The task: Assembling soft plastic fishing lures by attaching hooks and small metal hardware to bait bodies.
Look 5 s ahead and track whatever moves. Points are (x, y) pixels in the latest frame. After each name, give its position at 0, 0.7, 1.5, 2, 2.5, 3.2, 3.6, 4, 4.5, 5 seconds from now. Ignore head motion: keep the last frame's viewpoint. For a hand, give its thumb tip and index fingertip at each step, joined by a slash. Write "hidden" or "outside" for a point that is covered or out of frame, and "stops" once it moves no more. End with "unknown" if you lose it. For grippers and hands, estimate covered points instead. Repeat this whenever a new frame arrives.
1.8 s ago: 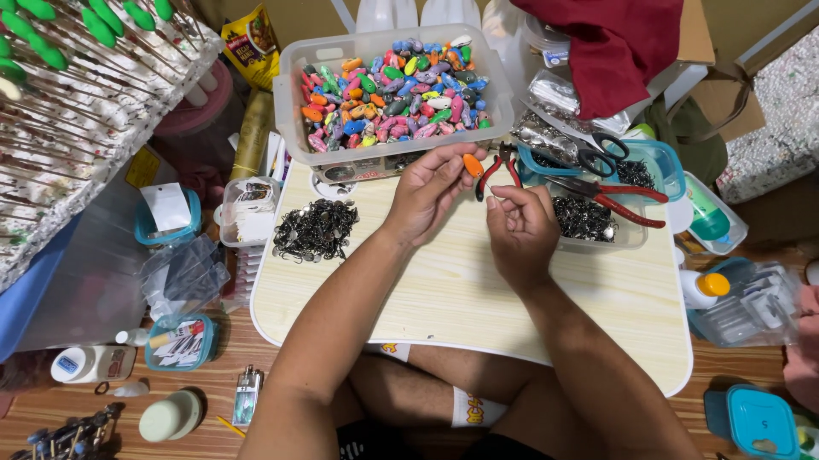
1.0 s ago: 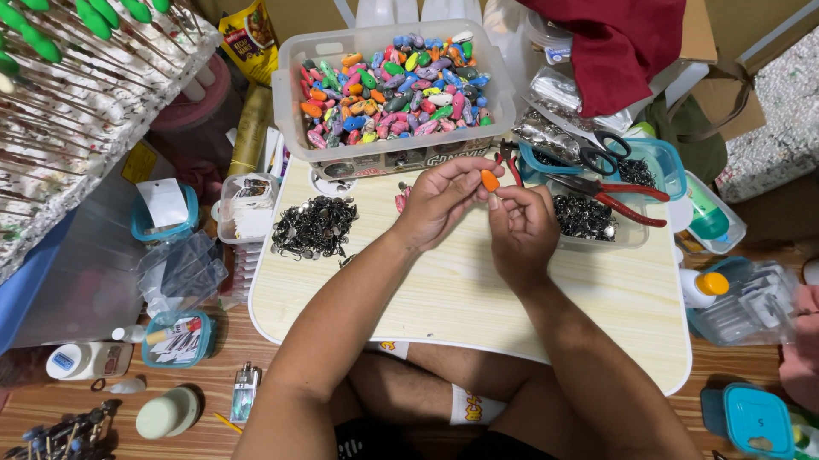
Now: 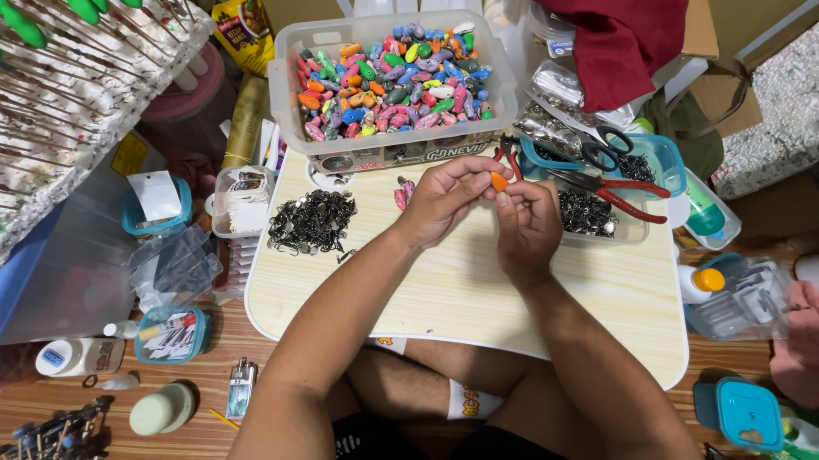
orange soft plastic lure body: (498, 181) (495, 182) (493, 188) (495, 190) (479, 162) (484, 170) (477, 162) (490, 169) (494, 194) (484, 193)
metal hook with wire and spinner: hidden hidden hidden hidden hidden (480, 231) (480, 232) (482, 217) (484, 196) hidden
left hand: (485, 175)/(501, 163) (483, 173)/(499, 163) (482, 180)/(492, 174) (487, 184)/(492, 179) (483, 168)/(477, 148) (500, 183)/(478, 156) (492, 172)/(471, 152) (501, 178)/(486, 163) (504, 191)/(500, 186) (496, 193)/(495, 188)
right hand: (504, 194)/(507, 187) (504, 196)/(505, 191) (498, 197)/(501, 193) (497, 196)/(502, 192) (477, 197)/(483, 185) (480, 190)/(483, 193) (476, 199)/(479, 197) (484, 187)/(485, 186) (522, 182)/(520, 178) (541, 175)/(547, 158)

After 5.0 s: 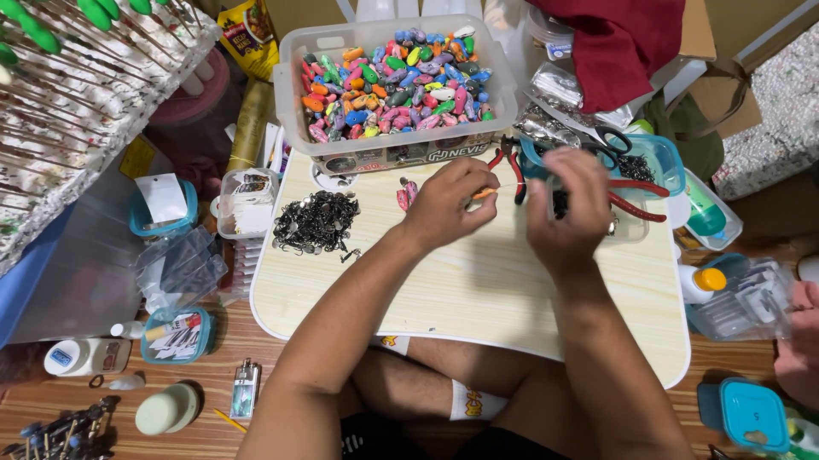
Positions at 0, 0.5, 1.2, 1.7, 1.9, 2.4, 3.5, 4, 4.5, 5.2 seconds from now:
orange soft plastic lure body: (484, 193) (484, 189) (486, 191) (492, 203) (488, 204) (494, 204) (491, 208) (483, 211) (484, 209) (506, 202)
metal hook with wire and spinner: hidden hidden (476, 191) (478, 203) (473, 209) (476, 207) (471, 208) (468, 205) (468, 204) (485, 202)
left hand: (496, 192)/(494, 188) (492, 195)/(494, 185) (497, 195)/(497, 189) (503, 207)/(504, 200) (503, 209)/(501, 202) (506, 208)/(506, 204) (500, 220)/(501, 209) (491, 222)/(494, 212) (491, 218)/(490, 207) (512, 208)/(512, 199)
right hand: (539, 174)/(545, 158) (502, 191)/(502, 171) (509, 190)/(509, 185) (515, 205)/(515, 204) (514, 208)/(518, 207) (522, 209)/(524, 209) (521, 219)/(525, 224) (513, 220)/(518, 234) (520, 220)/(526, 232) (516, 211)/(511, 190)

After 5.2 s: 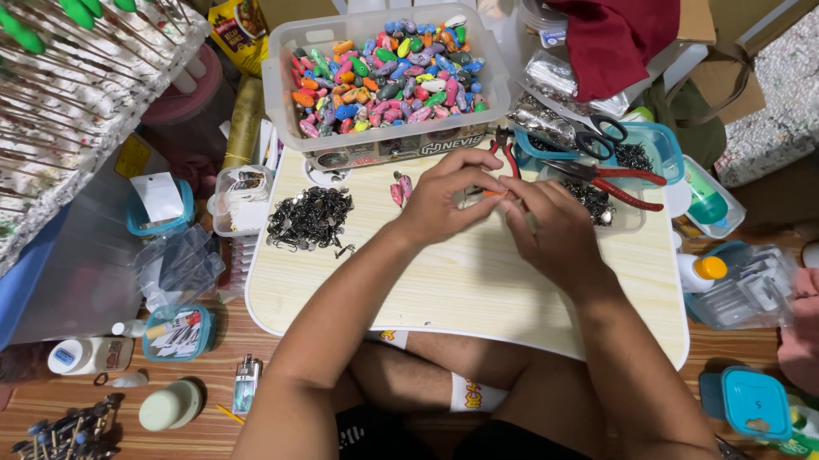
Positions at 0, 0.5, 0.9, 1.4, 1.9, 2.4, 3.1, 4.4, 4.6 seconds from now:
orange soft plastic lure body: (496, 193) (507, 165) (506, 172) (504, 178) stops
metal hook with wire and spinner: (475, 194) (486, 164) (489, 168) (493, 173) (494, 181) (495, 180) (497, 184) (498, 182) (495, 177)
left hand: (502, 199)/(502, 190) (480, 161)/(484, 154) (488, 172)/(484, 156) (484, 177)/(482, 171) (483, 181)/(485, 182) (492, 185)/(489, 176) (488, 186)/(487, 188) (495, 191)/(492, 180) (489, 182)/(490, 173)
right hand: (507, 202)/(501, 181) (515, 174)/(518, 163) (507, 183)/(515, 168) (508, 184)/(507, 171) (508, 186)/(505, 174) (508, 186)/(502, 176) (506, 190)/(504, 177) (504, 188)/(508, 180) (505, 185)/(511, 172)

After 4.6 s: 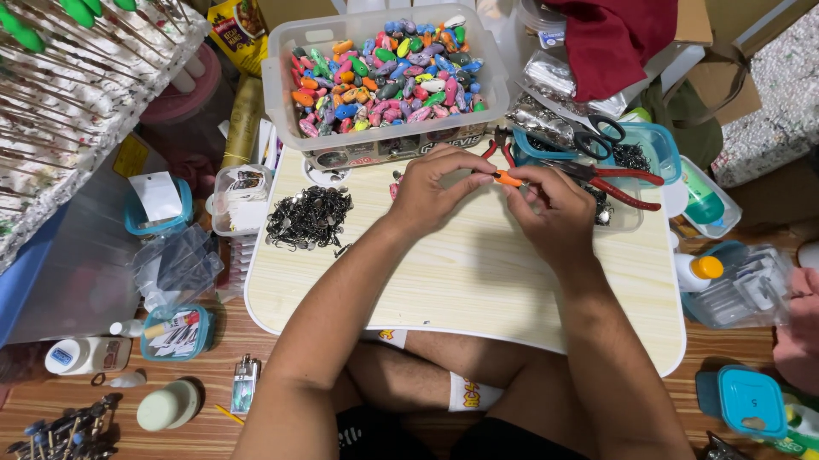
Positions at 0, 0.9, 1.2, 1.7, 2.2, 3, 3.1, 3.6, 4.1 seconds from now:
right hand: (505, 184)/(511, 172) (516, 177)/(520, 164) (515, 177)/(508, 173) (497, 192)/(501, 187) (503, 187)/(502, 178) (510, 186)/(516, 168) (514, 185)/(518, 171) (527, 175)/(529, 173) (538, 172)/(539, 173)

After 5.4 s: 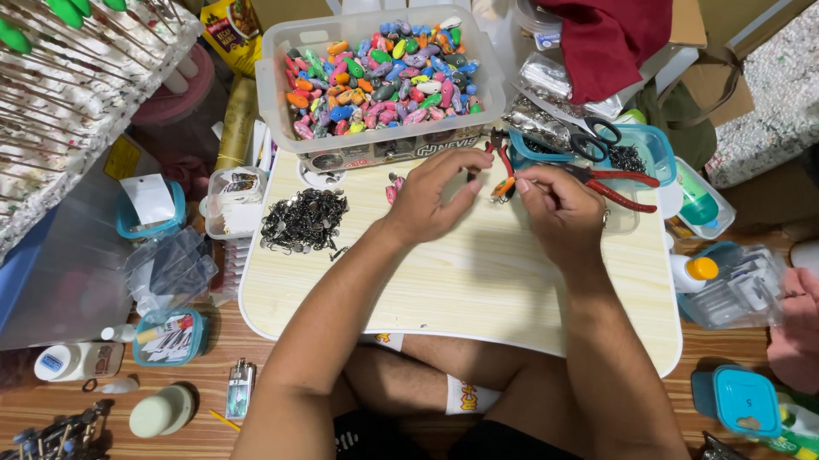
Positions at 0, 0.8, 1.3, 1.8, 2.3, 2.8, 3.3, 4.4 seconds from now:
orange soft plastic lure body: (504, 188) (492, 199) (490, 196) (491, 197) (492, 198) (493, 199) (489, 174) (490, 180)
left hand: (480, 179)/(491, 167) (499, 192)/(498, 182) (497, 185)/(497, 179) (501, 187)/(501, 184) (498, 189)/(501, 191) (497, 187)/(500, 184) (488, 182)/(469, 174) (490, 178)/(467, 167)

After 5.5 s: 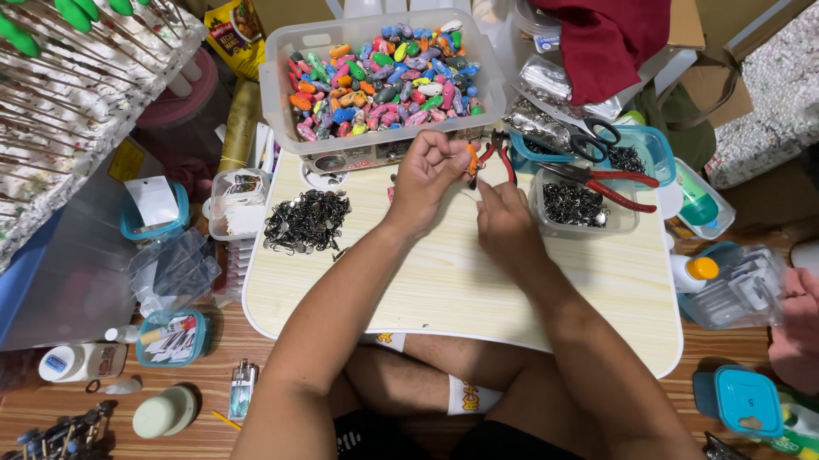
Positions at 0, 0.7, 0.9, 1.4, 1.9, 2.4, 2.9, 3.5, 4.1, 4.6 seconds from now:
orange soft plastic lure body: (471, 158) (489, 171) (490, 189) (483, 187) (484, 185) (491, 177) stops
metal hook with wire and spinner: (472, 180) (491, 185) (494, 193) hidden hidden hidden hidden hidden hidden (495, 179)
left hand: (466, 153)/(448, 150) (493, 178)/(479, 169) (487, 180)/(499, 174) (482, 179)/(483, 177) (485, 175)/(485, 178) (491, 184)/(499, 166) (490, 185)/(498, 169) (490, 186)/(496, 168) (492, 190)/(497, 168) (487, 183)/(494, 153)
right hand: (482, 201)/(477, 184) (505, 186)/(504, 182) (504, 185)/(502, 181) (495, 190)/(496, 178) (494, 192)/(498, 177) (501, 187)/(506, 169) (505, 185)/(509, 168) (504, 186)/(510, 167) (503, 188)/(510, 169) (498, 192)/(509, 175)

